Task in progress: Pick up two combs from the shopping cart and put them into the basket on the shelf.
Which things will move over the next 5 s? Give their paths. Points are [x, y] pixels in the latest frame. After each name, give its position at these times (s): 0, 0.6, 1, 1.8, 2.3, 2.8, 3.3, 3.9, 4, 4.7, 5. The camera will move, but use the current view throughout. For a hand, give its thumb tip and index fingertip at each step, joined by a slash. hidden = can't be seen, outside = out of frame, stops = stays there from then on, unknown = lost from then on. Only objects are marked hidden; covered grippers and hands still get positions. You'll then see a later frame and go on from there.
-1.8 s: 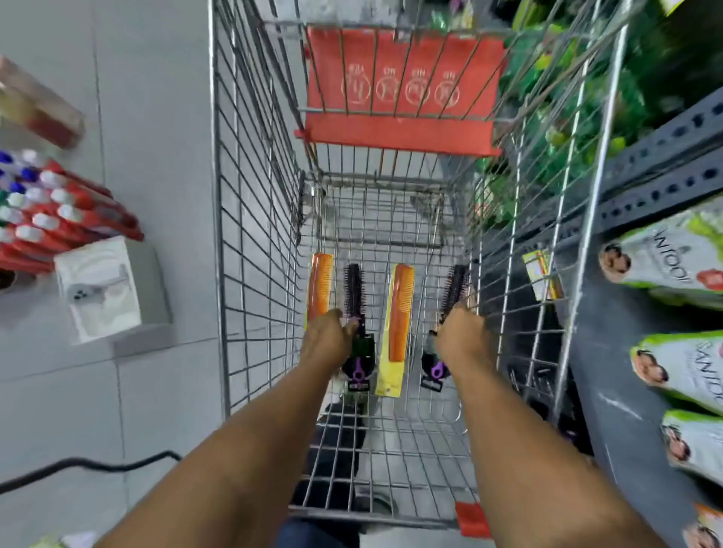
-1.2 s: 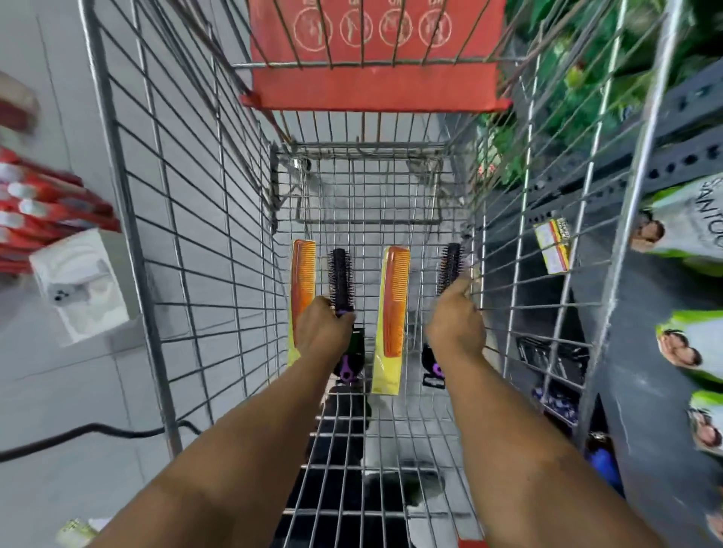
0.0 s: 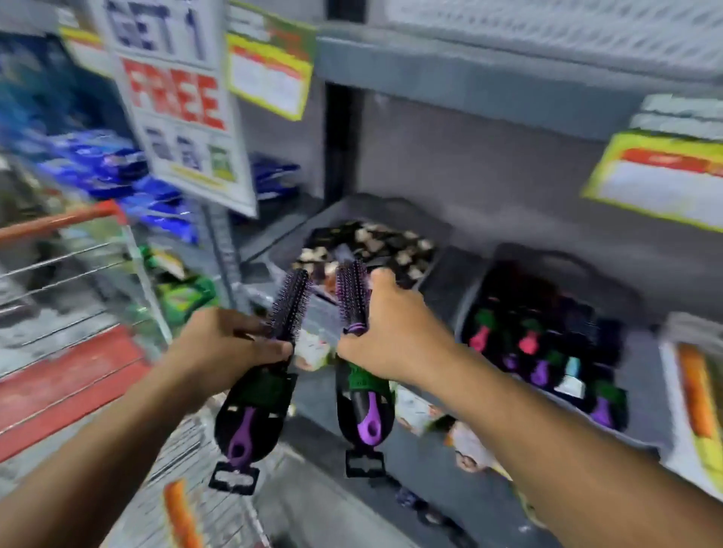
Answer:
round hairbrush with purple handle: [268, 376] [551, 324] [546, 356] [552, 350] stops
round hairbrush with purple handle: [360, 362] [599, 346] [590, 373] hidden hidden hidden hidden hidden hidden hidden hidden
orange comb on yellow card: [183, 520] [183, 520] [183, 520] [183, 520] [183, 520] [183, 520] [183, 520] [176, 546] [178, 545] [184, 544] [181, 535]
left hand: [291, 352]/[279, 343] [570, 315]/[532, 303] [548, 332]/[528, 317] [447, 264]/[429, 246] [127, 321]/[105, 296] outside outside/[18, 539] outside outside outside outside
right hand: [336, 338]/[369, 298] [588, 329]/[605, 306] [600, 354]/[623, 319] [522, 289]/[529, 267] [251, 301]/[261, 272] [126, 386]/[134, 342] [130, 475]/[140, 451] outside/[189, 538] outside/[191, 543] outside/[191, 543] [172, 532]/[180, 537]

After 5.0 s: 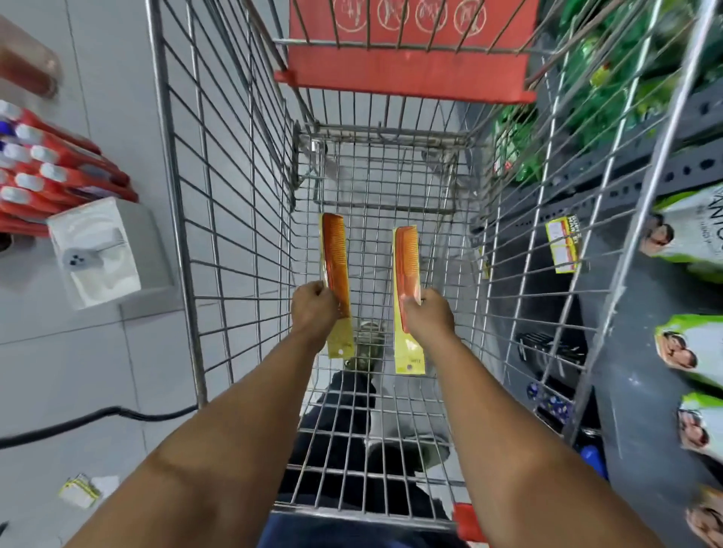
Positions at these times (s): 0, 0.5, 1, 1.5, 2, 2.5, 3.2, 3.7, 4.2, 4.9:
orange comb on yellow card: [337, 282] [348, 285] [364, 326] hidden hidden hidden hidden hidden hidden hidden
orange comb on yellow card: [408, 298] [426, 292] [484, 312] outside hidden hidden hidden hidden outside outside
left hand: [327, 297]/[341, 298] [337, 289]/[350, 293] [349, 300]/[365, 306] [552, 381]/[623, 450] unknown
right hand: [408, 295]/[409, 303] [432, 284]/[424, 293] [496, 298]/[485, 320] outside unknown

